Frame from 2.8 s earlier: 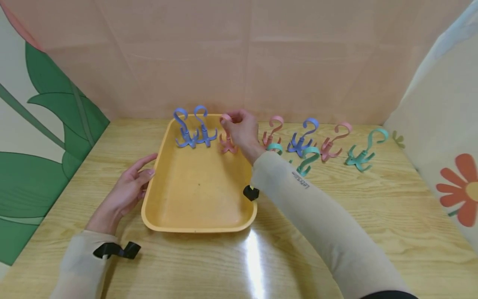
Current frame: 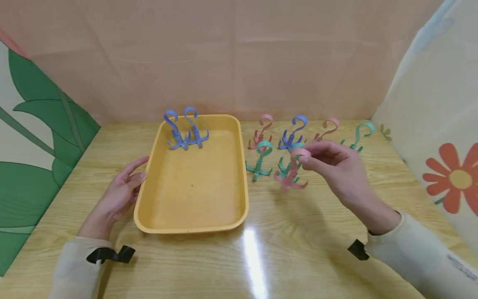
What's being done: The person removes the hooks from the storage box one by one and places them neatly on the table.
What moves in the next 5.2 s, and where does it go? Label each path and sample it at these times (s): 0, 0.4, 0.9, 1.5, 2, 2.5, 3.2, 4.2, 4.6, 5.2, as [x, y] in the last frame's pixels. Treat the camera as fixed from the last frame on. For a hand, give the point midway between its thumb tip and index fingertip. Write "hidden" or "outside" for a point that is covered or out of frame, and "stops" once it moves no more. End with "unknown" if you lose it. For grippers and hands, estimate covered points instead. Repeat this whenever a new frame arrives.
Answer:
pink plastic hook: [292, 174] [319, 173] [326, 171] [325, 169] [326, 170] [322, 169] stops
right hand: [309, 156] [341, 157] [351, 155] [348, 151] [347, 151] [350, 141] [304, 131] [223, 123] [209, 118] [203, 119]

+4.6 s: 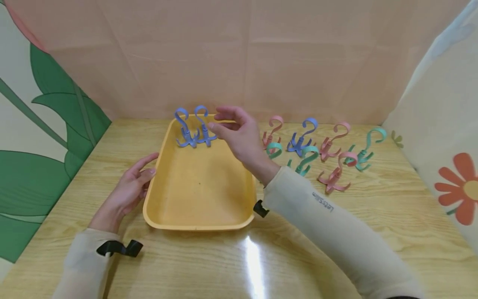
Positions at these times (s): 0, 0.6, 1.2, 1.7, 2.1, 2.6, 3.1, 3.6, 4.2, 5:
right hand: [221, 117] [214, 118] [213, 114] [210, 112] [210, 112] [210, 112] [210, 111] [206, 115] [207, 113] [214, 111]

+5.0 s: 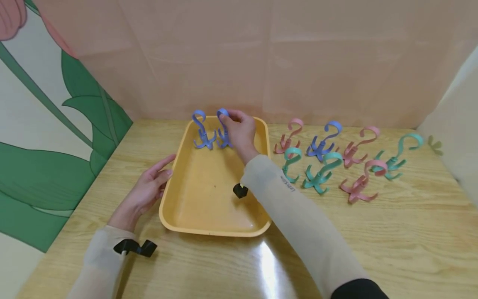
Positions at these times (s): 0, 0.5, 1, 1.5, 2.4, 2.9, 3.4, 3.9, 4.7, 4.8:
blue plastic hook: [226, 133] [220, 137] [219, 142] [224, 151] [268, 180] [322, 194] [380, 205] [413, 208] [424, 193] [423, 192]
right hand: [230, 113] [224, 117] [224, 121] [231, 130] [285, 163] [354, 182] [420, 195] [455, 196] [467, 182] [465, 182]

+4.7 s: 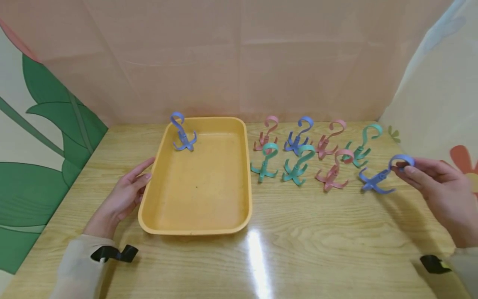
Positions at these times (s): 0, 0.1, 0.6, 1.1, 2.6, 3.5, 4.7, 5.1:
yellow plastic storage box: [197, 176] [197, 177] [197, 177] [196, 183] stops
right hand: [417, 164] [416, 164] [415, 161] [435, 155] [244, 116] [203, 115] [193, 120] [187, 121]

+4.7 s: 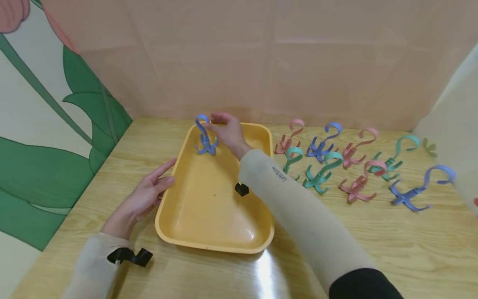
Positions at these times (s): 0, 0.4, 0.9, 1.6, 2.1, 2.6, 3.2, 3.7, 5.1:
blue plastic hook: [205, 138] [204, 138] [205, 138] [206, 137] [229, 143] [270, 161] [305, 185] [314, 199] [317, 205]
right hand: [216, 120] [210, 121] [210, 123] [210, 121] [235, 124] [285, 145] [325, 172] [335, 187] [341, 194]

